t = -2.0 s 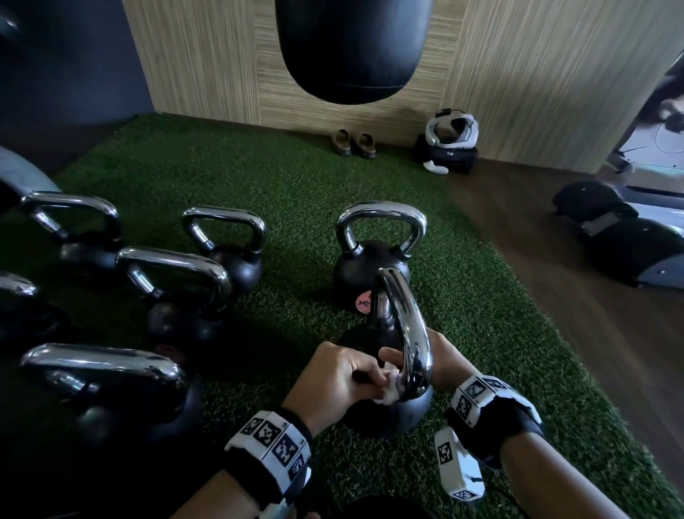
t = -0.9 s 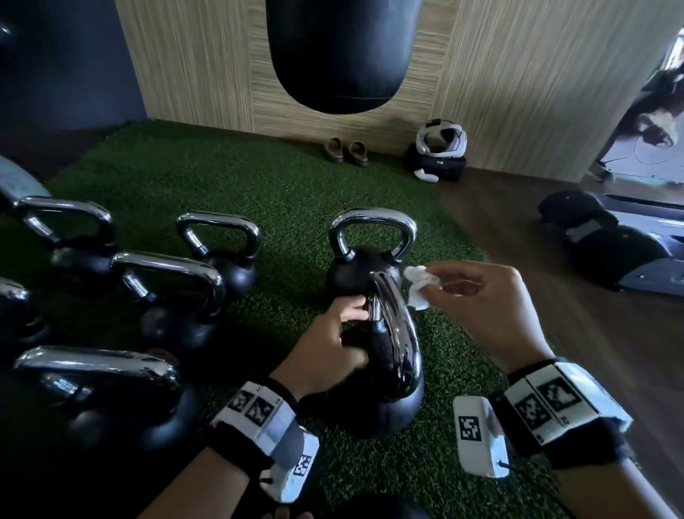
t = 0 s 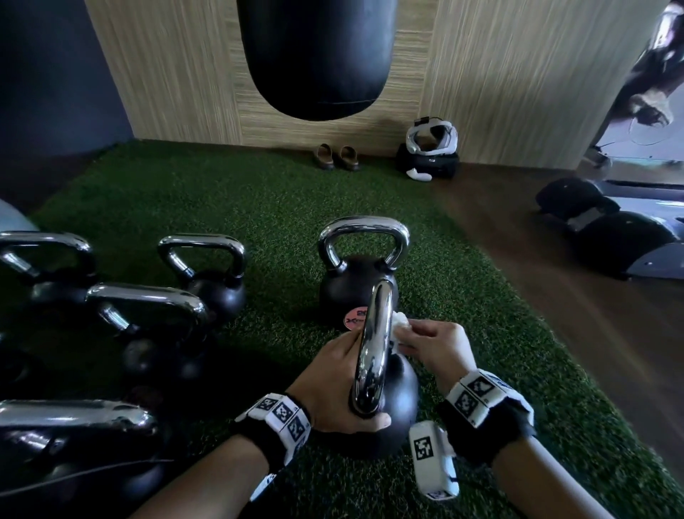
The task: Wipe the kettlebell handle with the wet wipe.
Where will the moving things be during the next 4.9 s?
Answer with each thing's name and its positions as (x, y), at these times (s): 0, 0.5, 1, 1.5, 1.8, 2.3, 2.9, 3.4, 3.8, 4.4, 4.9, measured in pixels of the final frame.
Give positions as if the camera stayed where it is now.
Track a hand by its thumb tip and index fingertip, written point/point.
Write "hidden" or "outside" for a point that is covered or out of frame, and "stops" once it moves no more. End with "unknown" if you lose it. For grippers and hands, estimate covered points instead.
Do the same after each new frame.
white wet wipe: (400, 322) (398, 294) (395, 282) (382, 285) (374, 305) (379, 358) (371, 405) (375, 374) (379, 348) (391, 313) (357, 310)
black kettlebell with chrome handle: (371, 383) (371, 378) (369, 372) (367, 370) (365, 364) (366, 372) (363, 387) (364, 386) stops
left hand: (390, 416)/(387, 338) (389, 406)/(384, 333) (388, 396)/(385, 326) (380, 387)/(376, 326) (383, 382)/(383, 325) (378, 395)/(381, 368) (375, 420)/(386, 361) (377, 420)/(384, 349) (373, 420)/(379, 344) (374, 424)/(374, 338) (379, 421)/(376, 340)
right hand: (391, 328)/(396, 328) (390, 304)/(394, 297) (395, 285)/(395, 273) (393, 292)/(385, 275) (377, 310)/(382, 299) (374, 356)/(372, 345) (370, 387)/(358, 384) (366, 370)/(350, 367) (368, 353)/(358, 342) (383, 322)/(383, 322) (385, 312)/(390, 323)

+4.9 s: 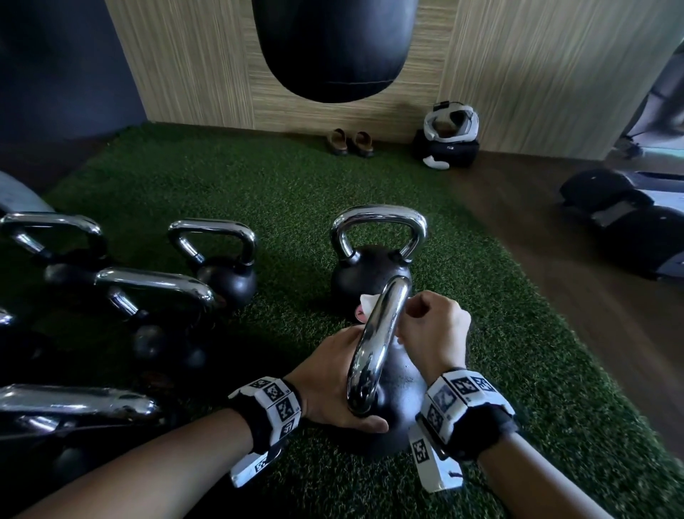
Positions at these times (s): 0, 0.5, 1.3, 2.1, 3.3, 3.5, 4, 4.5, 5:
white wet wipe: (370, 304) (415, 322) (423, 295) (486, 330) (402, 218) (400, 220) (427, 244) (433, 234) (382, 182)
black kettlebell with chrome handle: (379, 381) (379, 380) (378, 376) (385, 379) (391, 363) stops
black kettlebell with chrome handle: (372, 262) (372, 262) (372, 262) (372, 262) (376, 273) (374, 272) (377, 269) (374, 264) (372, 247)
left hand: (391, 423)/(390, 338) (366, 435)/(394, 342) (390, 380)/(398, 325) (364, 273)/(360, 293) (367, 255)/(363, 247) (368, 254)/(363, 246) (368, 252)/(362, 245) (357, 263)/(342, 276) (390, 185)/(387, 166)
right hand: (399, 307)/(404, 318) (408, 322)/(421, 328) (407, 303)/(397, 292) (463, 352)/(446, 307) (414, 209)/(400, 203) (418, 210)/(403, 204) (424, 246)/(418, 245) (437, 230)/(433, 233) (385, 177)/(392, 178)

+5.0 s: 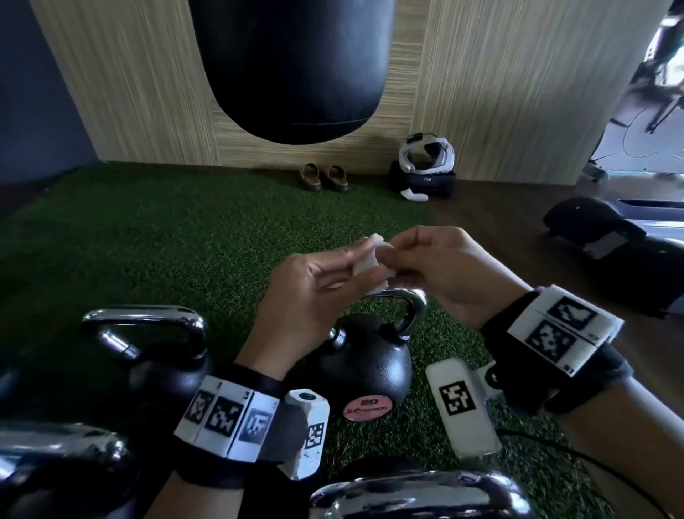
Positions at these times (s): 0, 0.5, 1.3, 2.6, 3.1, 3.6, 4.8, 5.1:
white wet wipe: (371, 262) (363, 264) (318, 292) (338, 299) (355, 298) (357, 284) (351, 345) (350, 354)
left hand: (384, 273)/(376, 241) (349, 268)/(360, 232) (306, 282)/(312, 273) (345, 300)/(344, 305) (355, 303)/(344, 321) (360, 279)/(367, 283) (351, 354)/(352, 335) (352, 369)/(352, 352)
right hand: (374, 254)/(384, 253) (431, 313)/(426, 300) (379, 339)/(383, 326) (406, 388)/(393, 361) (354, 343)/(376, 315) (353, 341)/(365, 320) stops

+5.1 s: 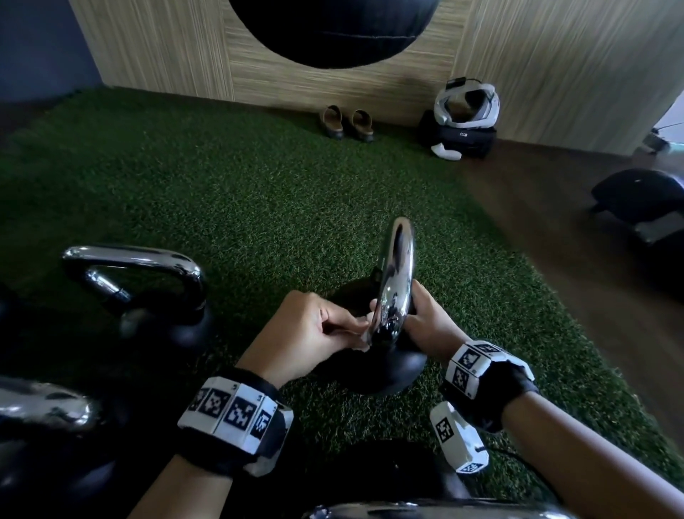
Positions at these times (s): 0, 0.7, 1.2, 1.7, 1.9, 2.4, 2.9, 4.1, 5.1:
white wet wipe: (369, 326) (349, 236) (409, 230) (411, 257) (410, 245) (410, 213) (390, 224) (378, 321) (403, 268)
black kettlebell with chrome handle: (381, 320) (384, 321) (384, 321) (384, 322) (383, 320) (380, 312) (372, 303) (373, 318) (375, 320)
left hand: (369, 343)/(371, 324) (348, 225)/(347, 228) (341, 238)/(355, 233) (406, 356)/(379, 279) (405, 350)/(378, 280) (395, 335)/(381, 280) (384, 314)/(363, 303) (383, 346)/(373, 306) (382, 351)/(374, 292)
right hand: (371, 308)/(385, 285) (400, 237)/(397, 202) (408, 234)/(415, 212) (399, 261)/(403, 255) (401, 257)/(402, 255) (417, 219)/(415, 205) (394, 231)/(389, 211) (371, 309)/(371, 310) (399, 262)/(390, 256)

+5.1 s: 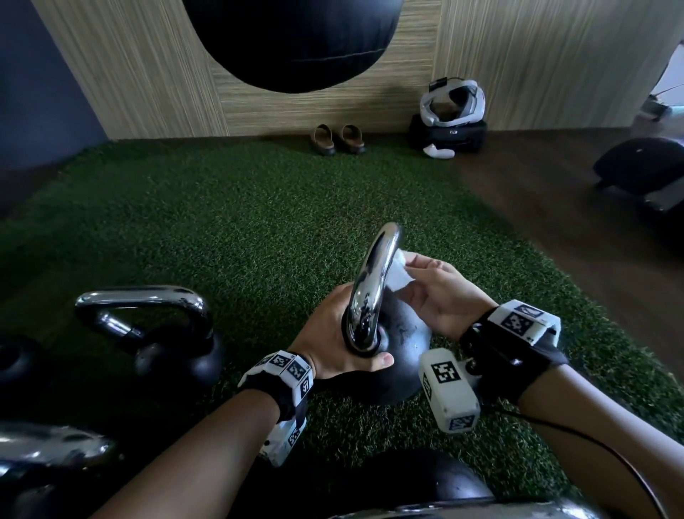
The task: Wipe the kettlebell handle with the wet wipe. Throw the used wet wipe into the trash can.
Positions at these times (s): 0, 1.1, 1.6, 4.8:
white wet wipe: (399, 272) (399, 264) (411, 224) hidden
left hand: (390, 358)/(376, 299) (393, 363)/(369, 285) (354, 339)/(361, 289) unknown
right hand: (394, 267)/(384, 262) (400, 251)/(406, 250) (412, 214)/(400, 210) unknown

